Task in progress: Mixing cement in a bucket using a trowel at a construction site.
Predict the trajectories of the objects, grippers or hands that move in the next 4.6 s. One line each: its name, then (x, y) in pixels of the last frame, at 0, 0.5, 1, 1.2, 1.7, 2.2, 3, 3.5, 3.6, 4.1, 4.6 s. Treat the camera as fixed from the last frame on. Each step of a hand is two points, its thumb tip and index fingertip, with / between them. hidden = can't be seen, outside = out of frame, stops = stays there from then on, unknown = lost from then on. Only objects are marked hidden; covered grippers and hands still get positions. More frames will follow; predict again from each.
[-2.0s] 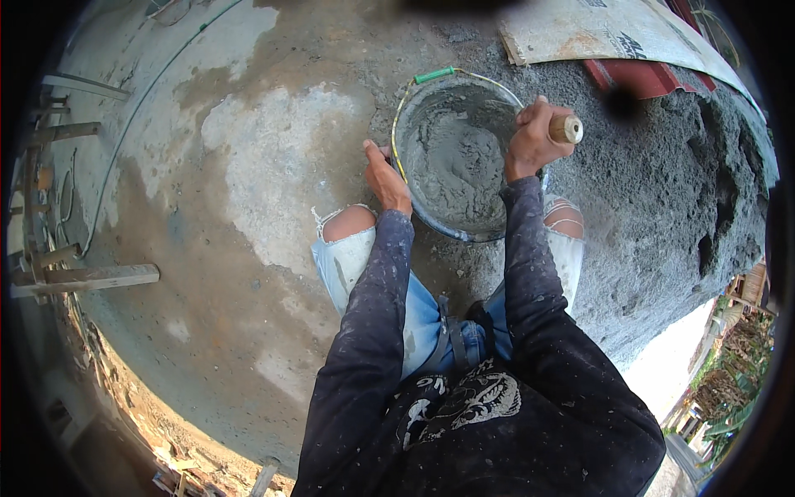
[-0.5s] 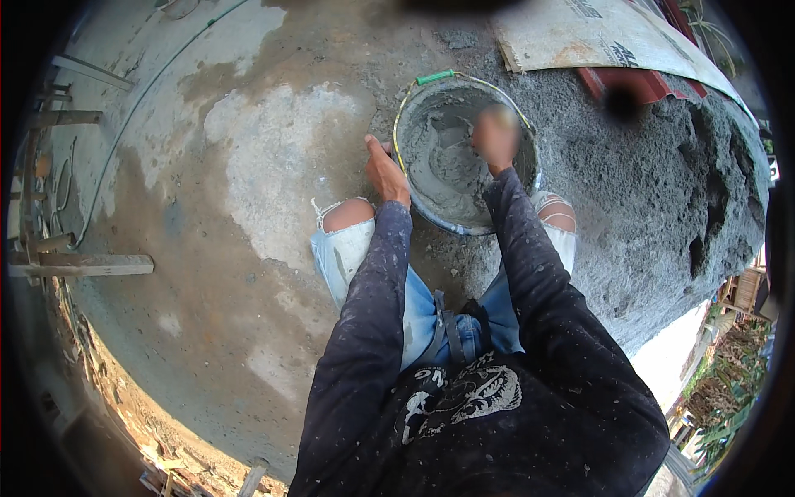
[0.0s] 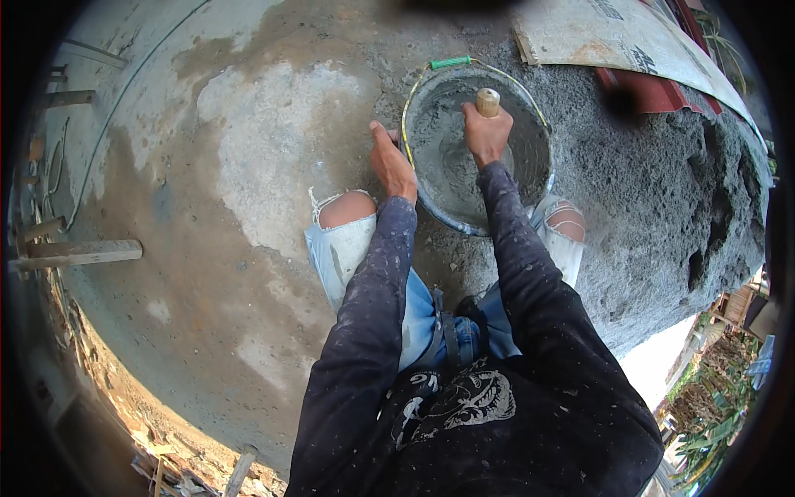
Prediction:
wooden-handled trowel: (486, 114) (504, 113) (491, 121) (511, 96) (464, 120) (494, 105) (506, 143) (487, 82) (502, 90) (503, 125) (503, 101)
cement bucket with green handle grip: (477, 149) (474, 149) (475, 149) (467, 151) (476, 148) (447, 136) (462, 150) (466, 151) (470, 150) stops
left hand: (369, 123)/(410, 133) (367, 119)/(408, 130) (369, 123)/(407, 134) (359, 128)/(400, 138) (366, 120)/(403, 128) (354, 113)/(367, 115) (354, 125)/(392, 133) (356, 129)/(397, 138) (360, 124)/(401, 133) stops
right hand: (467, 100)/(475, 110) (498, 105)/(497, 114) (477, 111)/(481, 122) (501, 61)/(503, 71) (433, 118)/(443, 123) (493, 80)/(495, 85) (497, 118)/(502, 131) (458, 61)/(462, 72) (473, 63)/(477, 76) (496, 106)/(498, 118) (493, 70)/(488, 78)

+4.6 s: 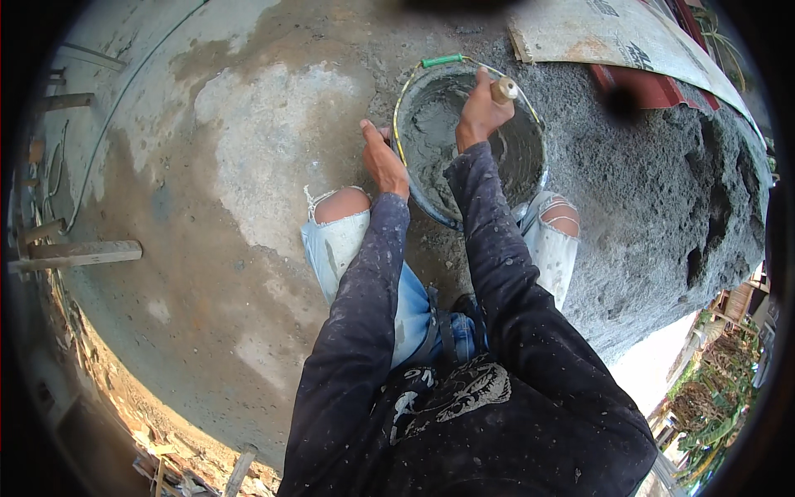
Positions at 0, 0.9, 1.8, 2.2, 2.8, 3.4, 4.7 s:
wooden-handled trowel: (497, 98) (488, 90) (479, 101) (496, 151) (491, 83) (544, 152) (475, 116)
left hand: (359, 124)/(401, 131) (343, 129)/(387, 131) (350, 129)/(397, 133) (347, 126)/(389, 130) (342, 129)/(381, 130) (346, 124)/(384, 128) (358, 119)/(395, 127)
right hand: (486, 67)/(481, 75) (459, 75)/(473, 87) (462, 76)/(468, 83) (477, 126)/(491, 133) (465, 56)/(471, 67) (553, 113)/(552, 128) (457, 96)/(461, 108)

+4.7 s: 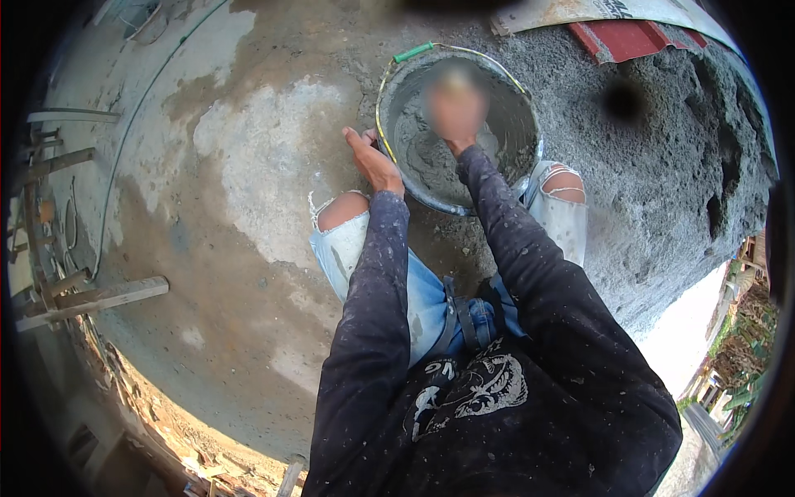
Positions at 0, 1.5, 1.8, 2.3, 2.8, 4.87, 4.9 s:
wooden-handled trowel: (456, 99) (486, 72) (440, 88) (499, 133) (477, 93) (459, 56) (456, 58)
left hand: (343, 126)/(382, 125) (329, 137)/(372, 134) (337, 130)/(381, 129) (338, 131)/(382, 131) (343, 125)/(387, 130) (337, 133)/(380, 132) (339, 132)/(382, 131)
right hand: (434, 83)/(441, 94) (452, 38)/(455, 55) (413, 80)/(418, 85) (483, 92)/(486, 104) (452, 67)/(456, 79) (436, 34)/(445, 47) (443, 35)/(453, 46)

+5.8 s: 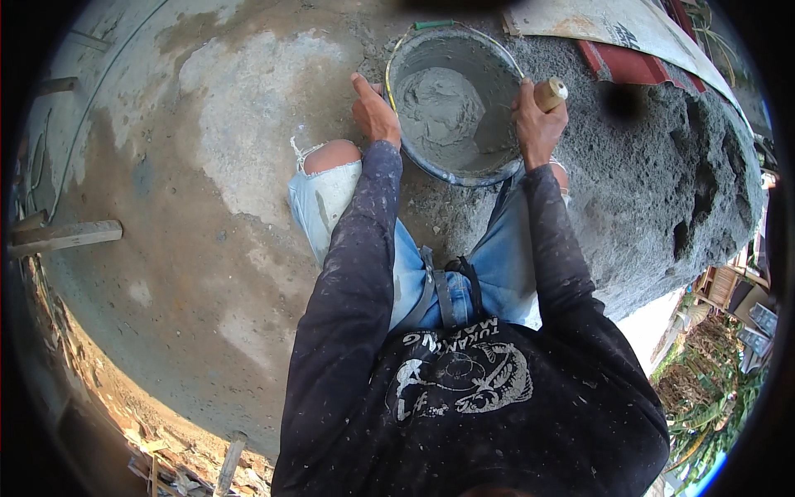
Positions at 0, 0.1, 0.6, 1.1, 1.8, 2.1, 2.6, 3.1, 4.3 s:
wooden-handled trowel: (519, 112) (499, 132) (514, 76) (476, 112) (478, 54) (447, 79) (469, 80) (464, 72) (434, 78)
left hand: (353, 76)/(389, 91) (350, 74)/(388, 89) (351, 78)/(388, 95) (333, 93)/(361, 101) (346, 80)/(355, 99) (349, 77)/(356, 99) (353, 84)/(373, 107) (347, 75)/(367, 93) (345, 83)/(368, 99)
right hand: (524, 78)/(530, 89) (514, 91)/(515, 104) (550, 41)/(547, 46) (454, 80)/(470, 89) (471, 30)/(474, 42) (433, 57)/(437, 68) (464, 61)/(469, 79) (448, 53)/(453, 67) (412, 69)/(424, 77)

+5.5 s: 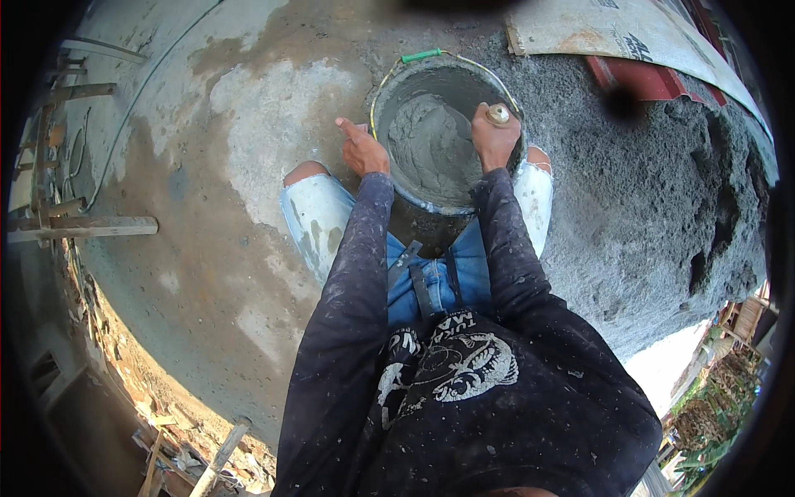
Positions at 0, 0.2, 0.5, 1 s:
wooden-handled trowel: (494, 122) (509, 149) (534, 116) (531, 122)
cement bucket with green handle grip: (447, 135) (448, 137) (462, 133) (427, 131)
right hand: (488, 98)/(490, 112) (532, 96)/(531, 115) (601, 98)/(594, 113) (581, 97)/(575, 108)

